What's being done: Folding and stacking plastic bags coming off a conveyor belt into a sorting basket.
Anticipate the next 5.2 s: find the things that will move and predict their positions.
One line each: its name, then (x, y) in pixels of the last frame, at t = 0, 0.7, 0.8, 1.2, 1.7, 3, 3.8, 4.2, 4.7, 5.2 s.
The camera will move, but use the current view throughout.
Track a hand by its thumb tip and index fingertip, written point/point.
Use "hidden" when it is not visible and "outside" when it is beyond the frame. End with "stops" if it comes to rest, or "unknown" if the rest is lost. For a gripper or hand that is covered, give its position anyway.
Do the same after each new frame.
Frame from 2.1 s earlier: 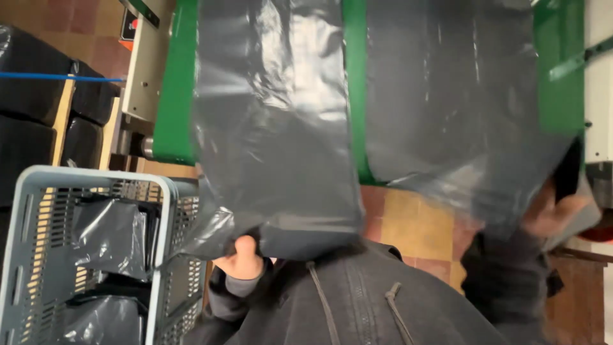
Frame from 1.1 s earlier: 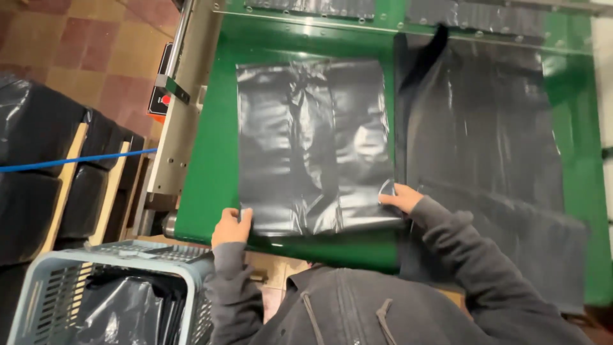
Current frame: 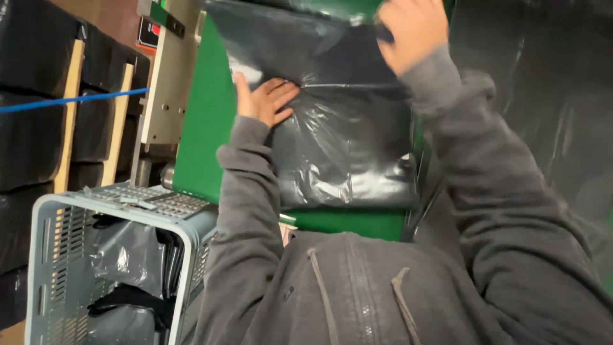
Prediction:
dark gray plastic bag: (335, 110) (334, 187) (339, 183) (351, 203) (307, 217) (319, 167) stops
dark gray plastic bag: (536, 115) (536, 115) (536, 115) (536, 115) (489, 192) (481, 95) (504, 106) (486, 129) (504, 138) (526, 165)
left hand: (233, 77)/(284, 79) (281, 237)/(283, 230) (284, 237)/(285, 229) (298, 191)/(310, 201) (280, 210)/(267, 195) (419, 167)/(411, 164) (440, 48)/(468, 57) (410, 78)/(403, 83) (463, 201)/(464, 189) (504, 122)/(490, 159)
right hand: (382, 41)/(379, 25) (331, 247)/(321, 224) (312, 255)/(303, 227) (366, 258)/(364, 251) (586, 271)/outside outside outside (602, 184)/(590, 173) (484, 216)/(494, 181) (563, 229)/(557, 236)

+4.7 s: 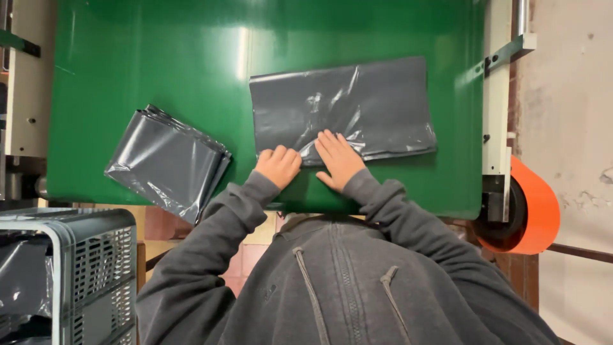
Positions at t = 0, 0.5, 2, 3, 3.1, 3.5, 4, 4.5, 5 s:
dark gray plastic bag: (169, 164) (169, 164) (244, 183) hidden hidden hidden hidden hidden hidden
dark gray plastic bag: (342, 110) (372, 132) (265, 186) outside outside outside (103, 313) stops
left hand: (302, 167)/(298, 155) (325, 92)/(330, 128) (211, 176)/(203, 172) outside outside outside (93, 337)/(69, 330) (264, 252)/(262, 252) (251, 232)/(259, 232)
right hand: (320, 176)/(316, 141) (396, 179)/(394, 186) (281, 187)/(289, 159) outside outside/(208, 336) outside/(183, 341) (259, 307)/(254, 296) (412, 256)/(409, 249) (426, 246)/(420, 239)

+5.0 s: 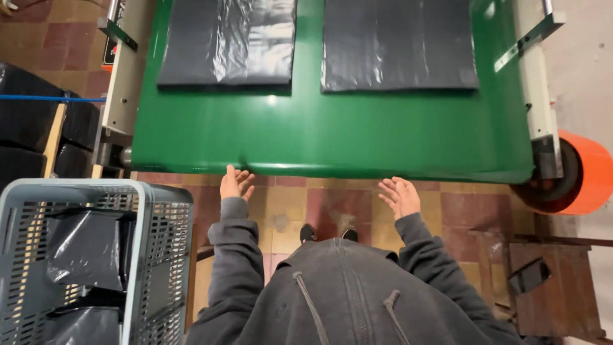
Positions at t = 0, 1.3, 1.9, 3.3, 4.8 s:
dark gray plastic bag: (230, 40) outside outside (267, 33) (299, 108)
left hand: (227, 166)/(237, 172) outside (202, 82)/(194, 95) (185, 9)/(222, 18) (250, 114)/(251, 112)
right hand: (400, 183)/(395, 180) outside (327, 75)/(335, 77) outside (331, 130)/(332, 133)

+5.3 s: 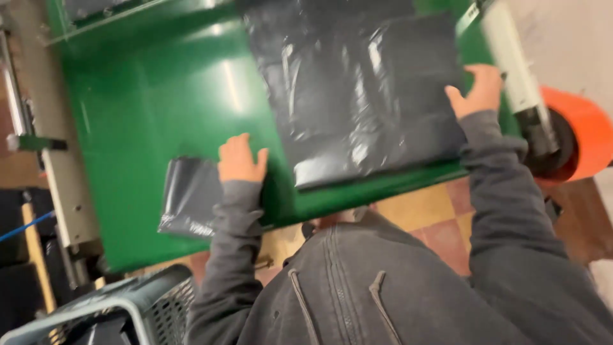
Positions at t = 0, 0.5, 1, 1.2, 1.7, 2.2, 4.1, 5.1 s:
dark gray plastic bag: (193, 196) (193, 196) (193, 196) (193, 196) (193, 196) (193, 196) (305, 155) (255, 311)
dark gray plastic bag: (359, 91) (365, 84) (351, 59) (345, 57) (352, 69) (369, 83) (303, 142) (264, 269)
left hand: (260, 152)/(242, 135) (305, 105)/(284, 86) (296, 92)/(276, 93) (301, 110)/(282, 113) (338, 42)/(331, 29) (254, 56)/(266, 69) (254, 173)/(234, 177) unknown
right hand: (451, 89)/(465, 68) (432, 14)/outside outside outside outside (454, 72)/(441, 66) (350, 161)/(347, 153) (264, 330)/(261, 314)

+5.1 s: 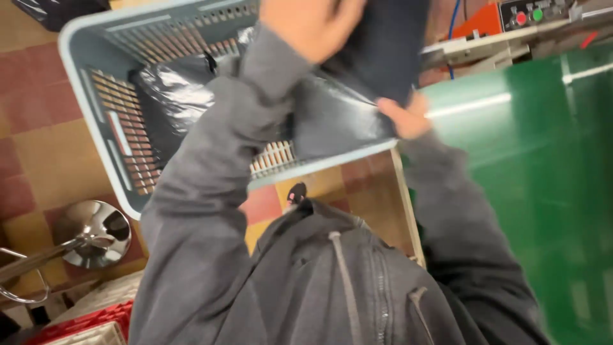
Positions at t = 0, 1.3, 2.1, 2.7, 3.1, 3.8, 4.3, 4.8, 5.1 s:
dark gray plastic bag: (356, 77) outside stops
dark gray plastic bag: hidden hidden outside (514, 94) outside outside outside outside outside
dark gray plastic bag: hidden hidden outside (569, 243) (576, 251) outside stops
right hand: (385, 109)/(389, 98) (470, 241)/(471, 236) (485, 267)/(488, 263) (503, 281)/(495, 271) outside outside outside outside outside

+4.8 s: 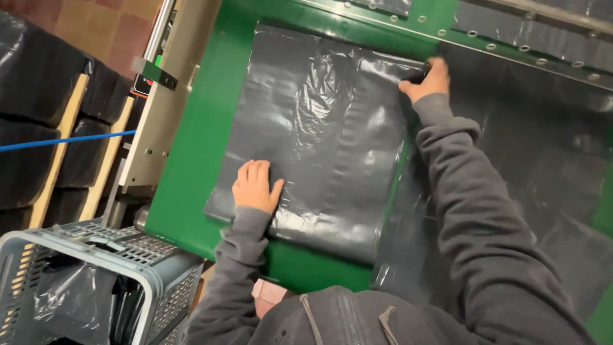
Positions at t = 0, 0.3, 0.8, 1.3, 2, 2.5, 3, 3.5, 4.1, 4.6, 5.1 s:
dark gray plastic bag: (316, 144) (316, 142) (297, 204) (299, 253) (323, 271) (305, 292) stops
dark gray plastic bag: (522, 192) (522, 192) (522, 192) (522, 192) (522, 192) (522, 192) (464, 226) (462, 197) (466, 226) (470, 224) (475, 244)
left hand: (279, 182)/(266, 162) (304, 161)/(299, 144) (199, 119)/(230, 106) (235, 261)/(240, 251) (280, 260)/(270, 251) (348, 304)/(339, 280) (391, 289)/(373, 271) (398, 277)/(377, 263) (500, 282)/(505, 258) (414, 183)/(439, 189) (457, 270)/(427, 243)
right hand: (405, 83)/(427, 61) (393, 85)/(408, 61) (352, 254)/(341, 246) (321, 298)/(323, 279) (346, 282)/(342, 278) (544, 312)/(566, 295) (597, 273)/outside (589, 148)/(608, 138) (567, 153)/(588, 129) (579, 207)/(593, 191) outside/(571, 339)

